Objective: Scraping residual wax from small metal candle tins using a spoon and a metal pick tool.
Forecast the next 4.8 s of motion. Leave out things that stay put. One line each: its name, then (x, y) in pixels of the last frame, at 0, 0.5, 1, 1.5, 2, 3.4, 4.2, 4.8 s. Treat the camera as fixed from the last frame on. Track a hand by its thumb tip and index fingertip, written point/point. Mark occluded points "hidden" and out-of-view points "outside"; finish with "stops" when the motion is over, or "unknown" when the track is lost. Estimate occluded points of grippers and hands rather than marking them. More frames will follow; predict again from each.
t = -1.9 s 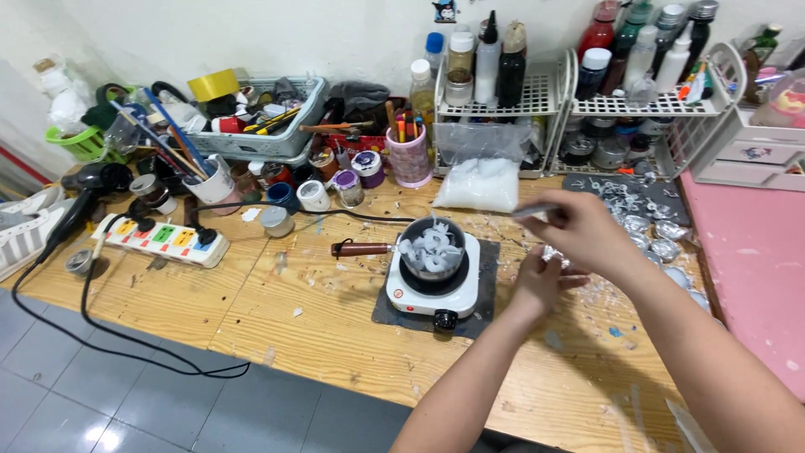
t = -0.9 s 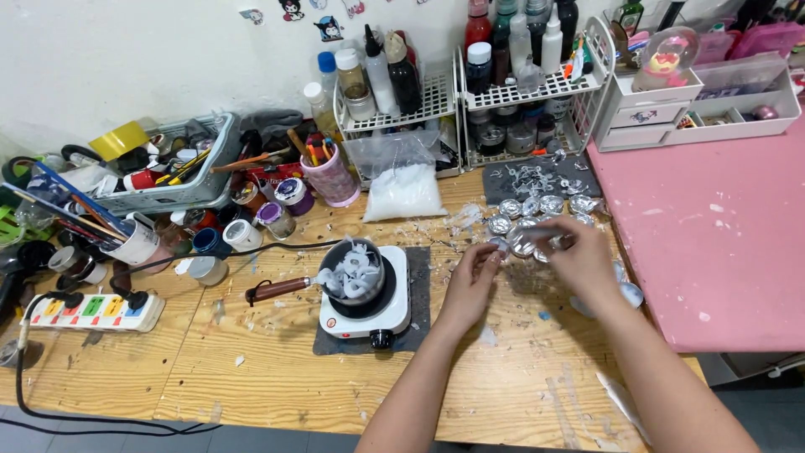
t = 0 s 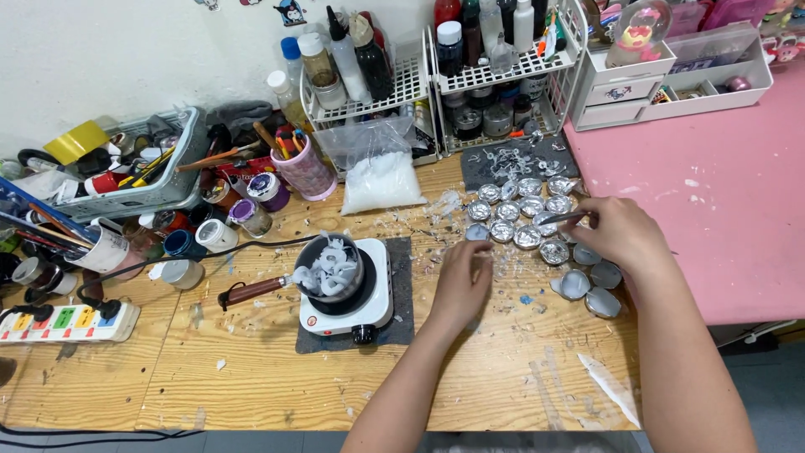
metal spoon: (569, 216) (574, 224) (552, 219) (522, 236) (533, 236) (505, 276) (538, 272) (490, 272)
small metal candle tin with wax residue: (586, 253) (586, 253) (545, 227) (470, 250) (453, 248) (444, 246) (439, 254) (458, 266)
left hand: (492, 264)/(490, 249) (521, 283)/(520, 273) (507, 260)/(514, 254) (451, 241)/(487, 243) (432, 244)/(462, 235) (422, 238)/(448, 223) (423, 239)/(435, 227) (444, 246)/(453, 230)
right hand: (565, 238)/(573, 225) (568, 247)/(584, 226) (547, 246)/(561, 209) (513, 251)/(498, 228) (533, 214)/(506, 235) (477, 262)/(470, 248) (512, 248)/(499, 246) (477, 275)/(468, 257)

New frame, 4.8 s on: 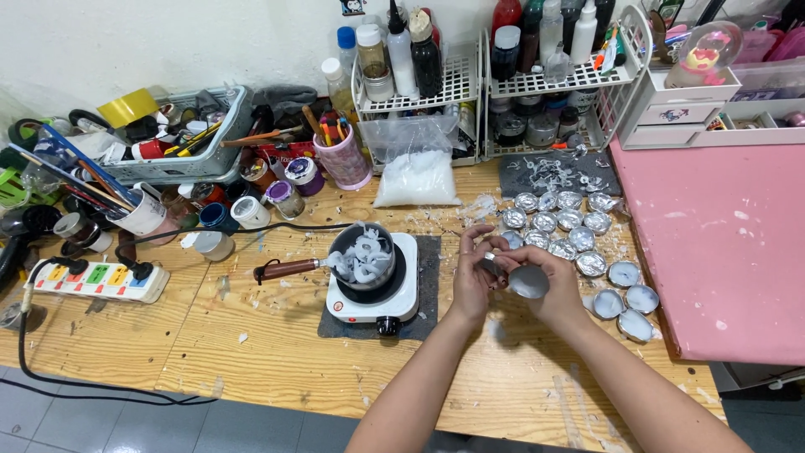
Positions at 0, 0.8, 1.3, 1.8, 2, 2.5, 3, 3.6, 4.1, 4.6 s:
metal spoon: (522, 276) (396, 225) (579, 228) (549, 265) (543, 273) (555, 273) (564, 258) (566, 253) (547, 271) (547, 279)
small metal candle tin with wax residue: (491, 266) (490, 254) (489, 247) (489, 242) (487, 240) (486, 242) (485, 251) (484, 249) (480, 239) (480, 240)
left hand: (479, 244)/(489, 229) (473, 231)/(486, 239) (469, 237)/(489, 224) (468, 234)/(490, 221) (470, 235)/(486, 220) (467, 235)/(494, 231) stops
right hand: (508, 277)/(501, 258) (402, 229)/(376, 220) (581, 206)/(544, 220) (526, 262)/(516, 241) (522, 266)/(510, 246) (527, 263)/(512, 246) (535, 255)/(525, 250) (542, 243)/(526, 247) (525, 261)/(517, 249) (521, 264)/(513, 251)

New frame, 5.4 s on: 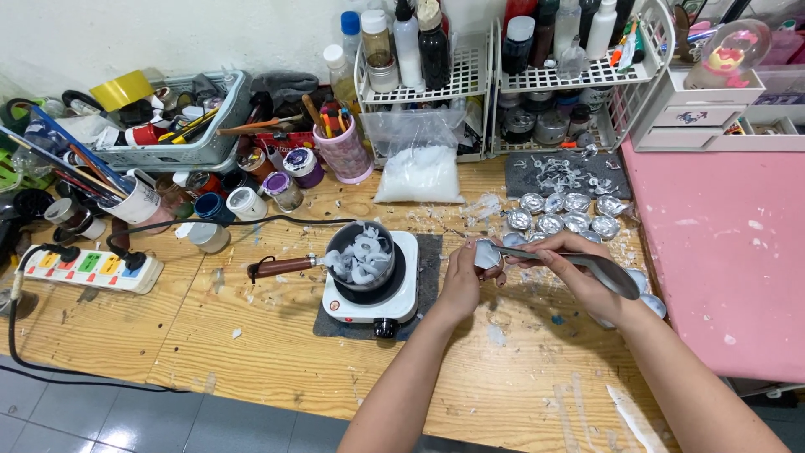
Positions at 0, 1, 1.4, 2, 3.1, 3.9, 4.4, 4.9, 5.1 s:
metal spoon: (572, 260) (575, 261) (565, 279) (561, 276) (578, 250) (560, 288) (557, 286) (554, 295) (546, 295)
small metal candle tin with wax residue: (487, 254) (500, 245) (496, 239) (484, 249) (490, 263) (490, 247) (484, 237) (485, 241) (499, 260)
left hand: (468, 237)/(498, 251) (486, 235)/(512, 234) (489, 240)/(501, 219) (468, 239)/(495, 242) (478, 244)/(501, 260) (470, 238)/(501, 238) (462, 229)/(493, 218) (460, 231)/(495, 225) (480, 245)/(509, 265)
right hand: (542, 255)/(531, 252) (550, 253)/(542, 246) (536, 260)/(528, 245) (530, 265)/(522, 256) (554, 241)/(531, 251) (524, 267)/(514, 260) (522, 270)/(516, 261) stops

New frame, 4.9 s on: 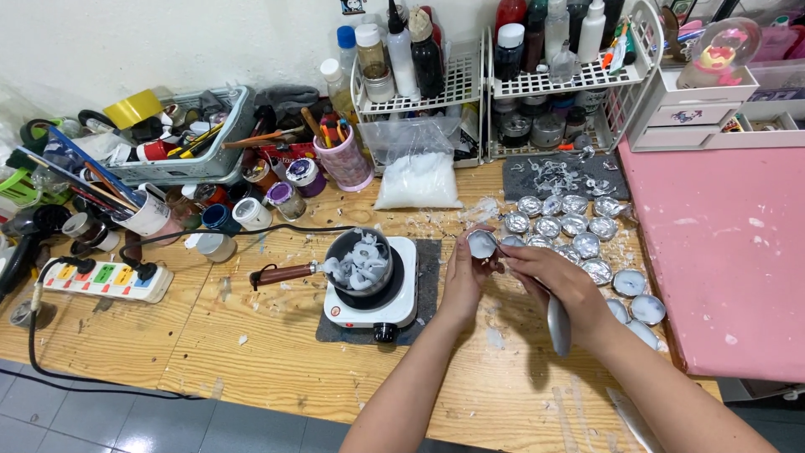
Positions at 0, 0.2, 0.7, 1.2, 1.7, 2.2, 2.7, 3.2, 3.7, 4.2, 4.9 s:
metal spoon: (548, 296) (541, 296) (579, 267) (562, 272) (558, 281) (575, 252) (585, 247) (567, 271) (546, 325) (558, 281) (555, 274)
small metal candle tin with wax residue: (482, 244) (496, 263) (491, 246) (489, 241) (487, 243) (487, 247) (493, 249) (495, 257) (482, 254) stops
left hand: (456, 235)/(492, 229) (478, 249)/(508, 268) (474, 239)/(502, 232) (483, 243)/(496, 220) (474, 240)/(494, 224) (476, 242)/(499, 228) (472, 234)/(503, 234) (480, 243)/(504, 253) (463, 240)/(497, 253) (461, 235)/(489, 227) (462, 240)/(490, 246)
right hand: (516, 278)/(509, 260) (521, 276)/(512, 264) (556, 252)/(542, 248) (532, 270)/(524, 258) (526, 268)/(518, 254) (549, 243)/(538, 247) (555, 243)/(544, 246) (535, 267)/(527, 262) (523, 298)/(500, 275) (529, 270)/(516, 252) (526, 266)/(519, 259)

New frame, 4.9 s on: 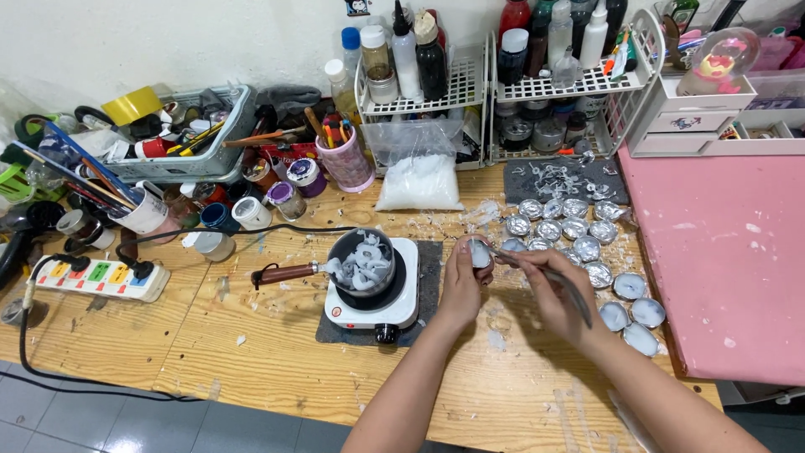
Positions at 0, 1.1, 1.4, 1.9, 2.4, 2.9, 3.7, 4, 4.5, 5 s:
metal spoon: (553, 276) (570, 258) (563, 271) (578, 266) (539, 273) (530, 263) (456, 253) (553, 255) (562, 252) (553, 262)
small metal candle tin with wax residue: (479, 253) (483, 261) (484, 259) (491, 243) (477, 241) (483, 248) (506, 247) (515, 247) (528, 257) (528, 262)
left hand: (462, 242)/(490, 248) (468, 245)/(494, 256) (466, 242)/(498, 255) (480, 241)/(499, 224) (471, 237)/(480, 226) (475, 241)/(485, 233) (511, 265)/(516, 248) (522, 255)/(513, 233) (523, 257)/(533, 236) (519, 252)/(534, 244)
right hand: (525, 268)/(518, 260) (539, 255)/(532, 258) (530, 273)/(523, 270) (553, 258)/(546, 251) (553, 275)/(540, 263) (534, 277)/(542, 262) (464, 261)/(432, 241) (546, 260)/(541, 242) (547, 258)/(546, 253) (547, 265)/(549, 260)

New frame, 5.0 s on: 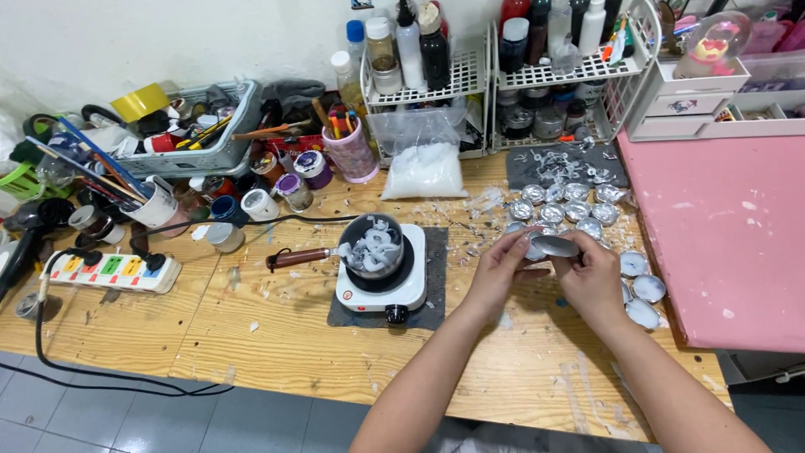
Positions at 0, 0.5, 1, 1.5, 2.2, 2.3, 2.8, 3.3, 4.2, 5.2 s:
metal spoon: (558, 248) (567, 244) (546, 263) (611, 256) (557, 294) (560, 295) (585, 249) (573, 265) (559, 274) (573, 260)
small metal candle tin with wax residue: (533, 248) (527, 244) (531, 241) (509, 232) (503, 239) (503, 237) (507, 242) (502, 245) (498, 244) (504, 237)
left hand: (524, 238)/(539, 230) (514, 235)/(530, 225) (526, 242)/(533, 225) (490, 227)/(512, 216) (489, 231)/(505, 221) (492, 232)/(507, 222) (495, 235)/(511, 228) (492, 234)/(512, 239) (486, 231)/(499, 246) (492, 230)/(512, 224)
right hand: (552, 251)/(554, 245) (555, 250)/(555, 242) (545, 268)/(539, 250) (623, 235)/(578, 243) (535, 271)/(530, 252) (536, 269)/(530, 255) (561, 244)/(552, 242) (549, 262)/(539, 250) (547, 273)/(534, 254) (552, 258)/(550, 256)

